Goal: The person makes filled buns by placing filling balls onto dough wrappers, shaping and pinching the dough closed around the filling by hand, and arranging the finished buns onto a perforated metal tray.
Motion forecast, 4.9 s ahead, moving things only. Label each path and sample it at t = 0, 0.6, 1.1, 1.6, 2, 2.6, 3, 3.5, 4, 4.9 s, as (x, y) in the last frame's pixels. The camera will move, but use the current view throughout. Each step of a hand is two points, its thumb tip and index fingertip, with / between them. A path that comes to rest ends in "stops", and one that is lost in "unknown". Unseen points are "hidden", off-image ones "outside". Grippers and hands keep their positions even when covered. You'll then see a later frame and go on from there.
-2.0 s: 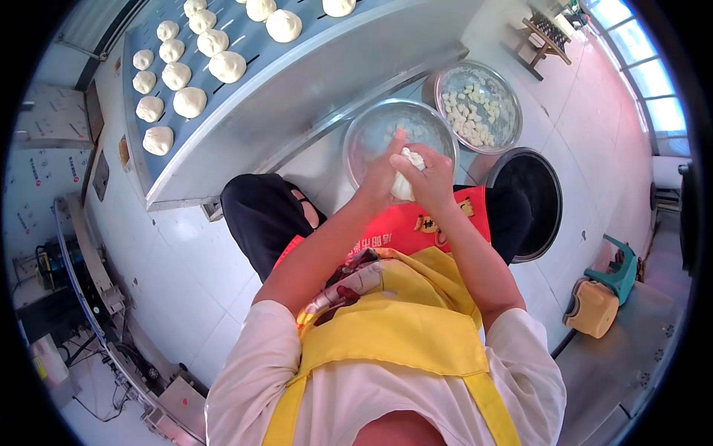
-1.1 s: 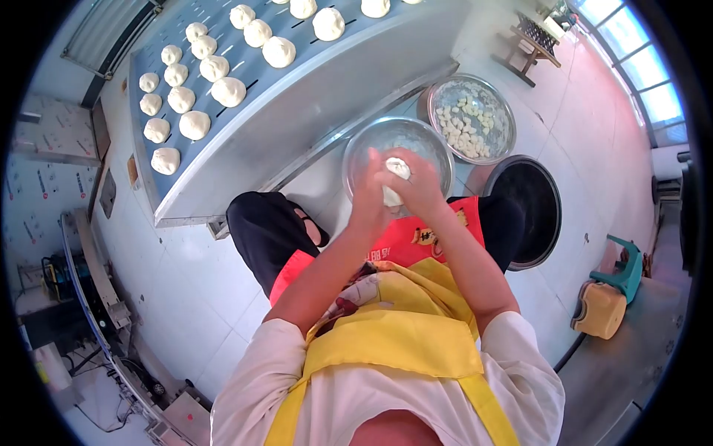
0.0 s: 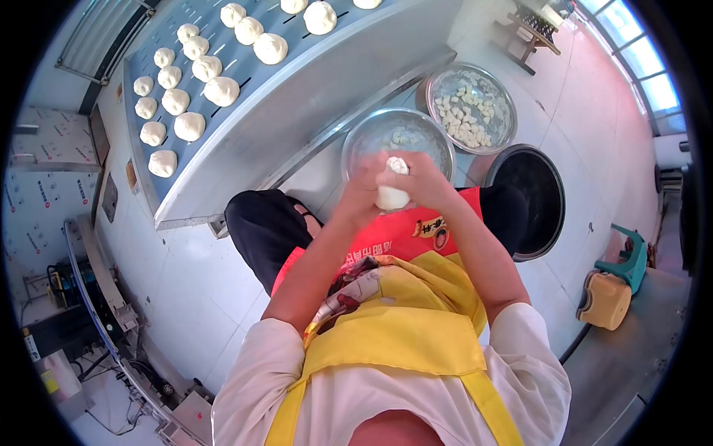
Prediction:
white filled dough bun: (393, 187) (394, 185) (392, 186) (382, 168) (382, 154) (380, 141) (388, 148) (391, 172) (387, 132) (392, 141)
left hand: (381, 154)/(399, 158) (385, 157)/(397, 153) (381, 157)/(394, 156) (353, 145)/(377, 144) (351, 146)/(388, 138) (381, 158)/(397, 143) (371, 139)/(386, 127) (355, 147)/(396, 155) (341, 109)/(396, 116) (351, 111)/(398, 120)
right hand: (375, 179)/(374, 168) (374, 175)/(375, 163) (372, 178)/(369, 164) (379, 165)/(394, 151) (397, 143)/(406, 137) (401, 117)/(405, 130) (422, 114)/(418, 126) (382, 201)/(387, 152) (367, 160)/(384, 114) (373, 153)/(392, 113)

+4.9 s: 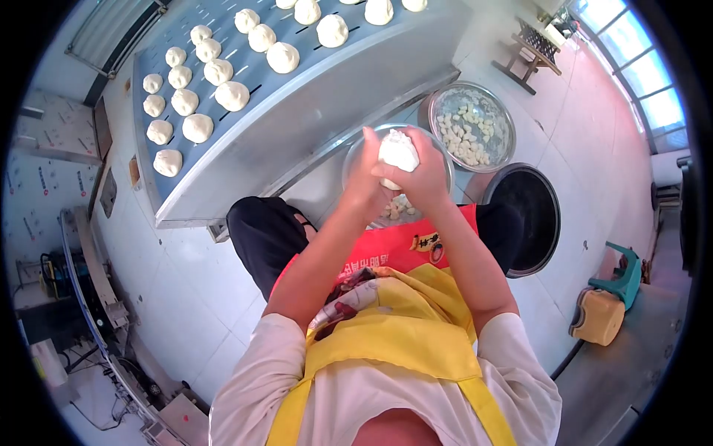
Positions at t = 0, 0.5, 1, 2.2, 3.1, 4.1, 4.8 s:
white filled dough bun: (398, 156) (396, 163) (393, 170) (395, 177) (394, 186) (388, 189) (379, 146)
left hand: (361, 125)/(404, 136) (367, 131)/(401, 142) (366, 132)/(405, 146) (372, 142)/(406, 150) (365, 145)/(406, 153) (360, 155)/(398, 161) (359, 130)/(384, 138)
right hand: (380, 167)/(399, 129) (371, 179)/(387, 146) (373, 180)/(390, 140) (374, 186)/(384, 143) (385, 217)/(391, 137) (368, 207)/(375, 153) (362, 157)/(374, 131)

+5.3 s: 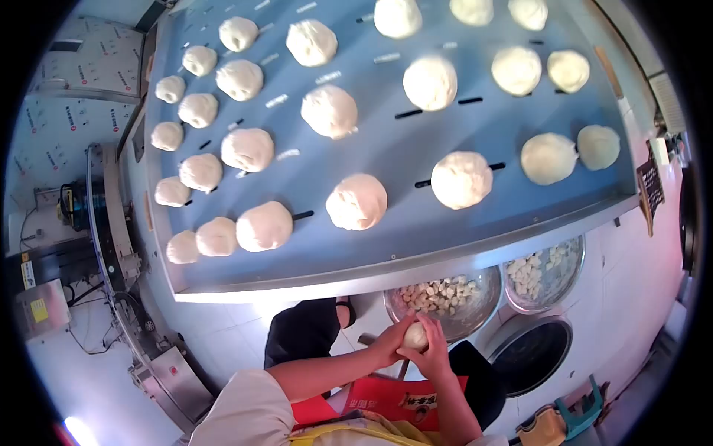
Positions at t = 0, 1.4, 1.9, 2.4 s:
white filled dough bun: (416, 337) (284, 1) (294, 8) (292, 9)
left hand: (410, 312)/(426, 323) (148, 184)/(138, 183) (153, 183)/(142, 179) (154, 185)/(144, 182)
right hand: (400, 349)/(419, 319) (286, 9)/outside (297, 19)/(289, 5) (284, 18)/outside

